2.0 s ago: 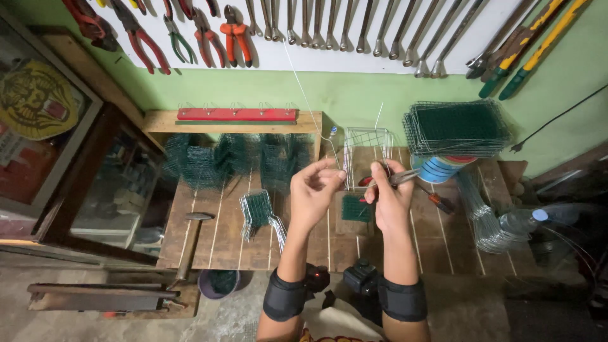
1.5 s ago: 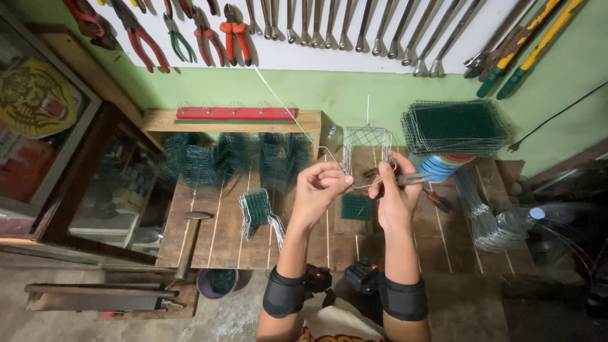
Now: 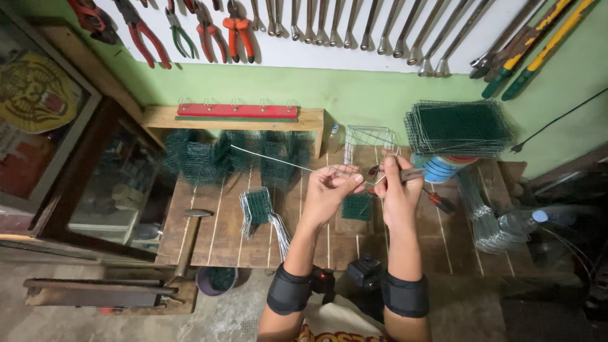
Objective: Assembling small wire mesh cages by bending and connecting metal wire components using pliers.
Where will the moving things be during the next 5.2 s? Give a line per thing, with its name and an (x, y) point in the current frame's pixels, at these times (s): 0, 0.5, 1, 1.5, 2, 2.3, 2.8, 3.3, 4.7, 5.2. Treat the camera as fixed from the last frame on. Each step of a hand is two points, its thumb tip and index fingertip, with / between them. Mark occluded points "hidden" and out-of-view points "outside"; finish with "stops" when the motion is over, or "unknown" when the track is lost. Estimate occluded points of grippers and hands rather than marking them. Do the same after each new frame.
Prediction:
bent wire frame with small mesh panel: (364, 162) (364, 162) (366, 161) (365, 163) (366, 157) (366, 154) (368, 155) (366, 157) (374, 142) (373, 149)
left hand: (357, 178)/(356, 171) (357, 176)/(357, 169) (346, 171)/(340, 147) (350, 175)/(339, 144) (342, 164)/(352, 155) (341, 166)/(350, 151) (345, 171)/(353, 154) (347, 170)/(354, 154) (364, 169)/(360, 162) (370, 174)/(367, 171)
right hand: (389, 158)/(382, 154) (395, 161)/(388, 145) (393, 167)/(385, 153) (385, 169)/(377, 165) (386, 165)/(384, 168) (384, 166)/(382, 169) (386, 166)/(384, 167) (387, 165)/(386, 167) (382, 161)/(380, 159) (388, 160)/(385, 160)

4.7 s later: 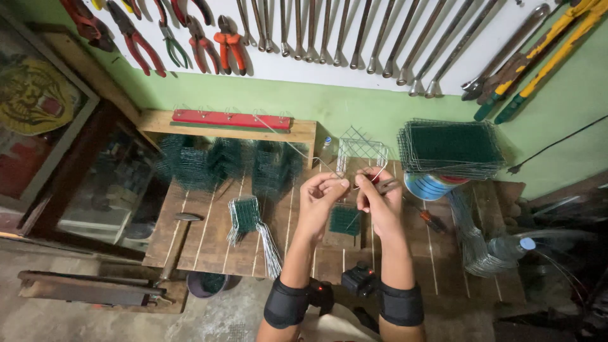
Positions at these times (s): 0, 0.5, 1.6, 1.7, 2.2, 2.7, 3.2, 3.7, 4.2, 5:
red-handled long-nose pliers: (378, 188) (382, 193) (413, 193) (414, 192) (415, 190) (416, 191) (414, 191) (418, 195) (407, 196) (406, 192)
bent wire frame with small mesh panel: (353, 159) (353, 166) (365, 174) (366, 174) (367, 172) (369, 172) (369, 172) (375, 166) (367, 163) (365, 165)
left hand: (342, 185)/(339, 178) (348, 191)/(346, 187) (355, 201)/(352, 195) (355, 202)/(353, 192) (353, 202)/(352, 192) (359, 204)/(359, 186) (358, 203)/(357, 184) (360, 194)/(357, 179) (355, 187)/(349, 177) (353, 189)/(351, 180)
right hand: (360, 178)/(359, 176) (366, 177)/(364, 177) (397, 177)/(395, 178) (398, 176)/(395, 178) (400, 173)/(398, 176) (402, 172)/(399, 173) (400, 173)/(399, 175) (408, 174)/(405, 178) (396, 175)/(393, 180) (395, 173)/(392, 177)

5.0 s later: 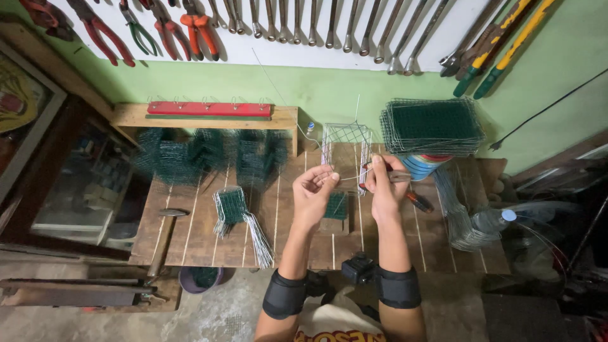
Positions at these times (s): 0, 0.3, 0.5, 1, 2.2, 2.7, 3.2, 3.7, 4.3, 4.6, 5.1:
red-handled long-nose pliers: (389, 177) (389, 176) (387, 176) (361, 182) (344, 184) (349, 175) (347, 174) (331, 187) (316, 178) stops
bent wire frame with small mesh panel: (347, 151) (346, 150) (345, 148) (315, 151) (305, 145) (315, 137) (303, 149) (284, 144) (275, 145) stops
left hand: (335, 177)/(333, 167) (335, 177)/(332, 168) (333, 173)/(330, 164) (328, 170)/(322, 152) (313, 171)/(307, 156) (323, 164)/(316, 152) (318, 170)/(313, 161) (306, 165)/(297, 149) (296, 163)/(282, 158) (298, 164)/(289, 156) (300, 165)/(291, 159)
right hand: (377, 158)/(374, 162) (373, 161)/(373, 155) (370, 160)/(370, 158) (340, 176)/(341, 170) (323, 171)/(338, 167) (334, 160)/(336, 157) (329, 166)/(331, 167) (320, 169)/(321, 176) (312, 174)/(313, 183) stops

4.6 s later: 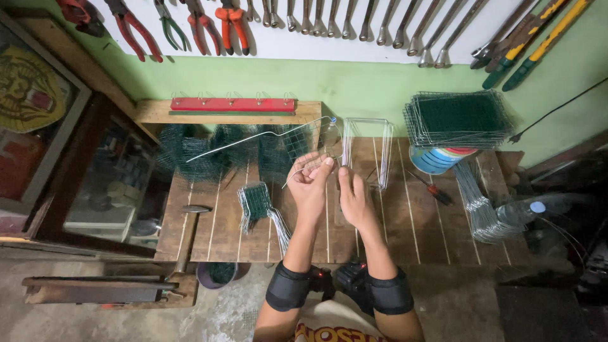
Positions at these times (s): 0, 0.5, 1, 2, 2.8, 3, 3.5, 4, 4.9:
red-handled long-nose pliers: (343, 173) (344, 173) (344, 173) (358, 173) (347, 176) (352, 175) (375, 172) (380, 172) (362, 174)
bent wire frame with small mesh panel: (304, 143) (304, 145) (303, 156) (315, 149) (304, 153) (302, 147) (306, 146) (353, 169) (345, 152)
left hand: (328, 162)/(318, 154) (330, 163)/(319, 157) (329, 165)/(321, 162) (338, 173)/(333, 160) (328, 168)/(318, 159) (327, 166)/(318, 156) (334, 171)/(324, 152) (324, 184)/(315, 142) (327, 180)/(324, 160)
right hand: (343, 170)/(341, 180) (345, 171)/(341, 176) (344, 171)/(341, 188) (347, 172)/(359, 169) (341, 174)/(346, 180) (342, 175)/(354, 179) (364, 167)/(365, 177) (364, 168)/(361, 174) (357, 167)/(346, 171)

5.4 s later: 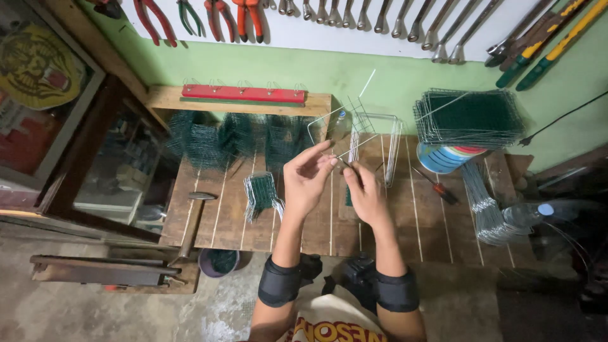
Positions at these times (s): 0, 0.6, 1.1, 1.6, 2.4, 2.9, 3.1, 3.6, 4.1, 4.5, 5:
red-handled long-nose pliers: (351, 170) (346, 170) (345, 169) (353, 168) (359, 172) (356, 173) (352, 173) (347, 171) (380, 160) (371, 163) (368, 164)
bent wire frame with small mesh panel: (343, 132) (339, 132) (339, 142) (344, 140) (360, 141) (359, 140) (356, 140) (337, 135) (323, 136) (315, 136) (309, 136)
left hand: (334, 162)/(330, 143) (331, 160)/(326, 144) (330, 161)/(331, 149) (334, 172)/(331, 149) (345, 177)/(343, 156) (342, 172)/(339, 154) (337, 170)/(335, 154) (328, 160)/(323, 145) (319, 156)/(322, 141) (340, 161)/(337, 141) (335, 161)/(328, 139)
right hand: (348, 170)/(351, 164) (342, 168)/(342, 175) (342, 166)/(340, 174) (341, 169)/(349, 159) (352, 172)/(352, 166) (349, 171)/(348, 166) (345, 168)/(346, 168) (334, 166)/(345, 166) (372, 150)/(369, 155) (361, 153)/(356, 160) (358, 155)/(353, 160)

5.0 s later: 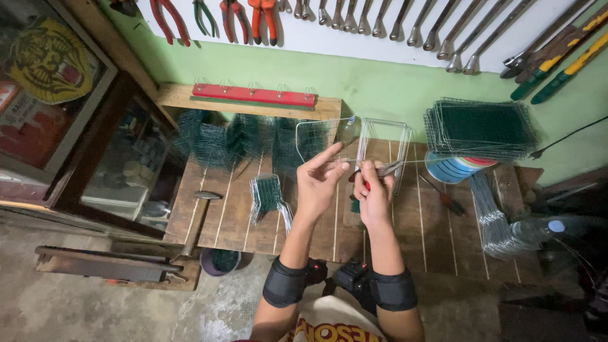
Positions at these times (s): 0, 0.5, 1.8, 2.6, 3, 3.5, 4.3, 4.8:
red-handled long-nose pliers: (379, 172) (379, 176) (379, 176) (378, 173) (354, 168) (354, 169) (376, 170) (375, 174)
bent wire frame with small mesh panel: (321, 142) (321, 142) (322, 149) (328, 155) (310, 149) (310, 152) (322, 146) (331, 149)
left hand: (346, 167)/(340, 145) (347, 167)/(340, 145) (352, 169)/(346, 151) (351, 170)/(348, 158) (338, 164)/(329, 148) (340, 166)/(332, 152) (348, 172)/(342, 150) (350, 177)/(344, 152)
right hand: (369, 163)/(364, 167) (368, 167)/(362, 171) (361, 168)/(361, 169) (364, 165)/(363, 168) (356, 171)/(352, 174) (354, 168)/(344, 178) (357, 171)/(368, 159) (358, 174)/(371, 165)

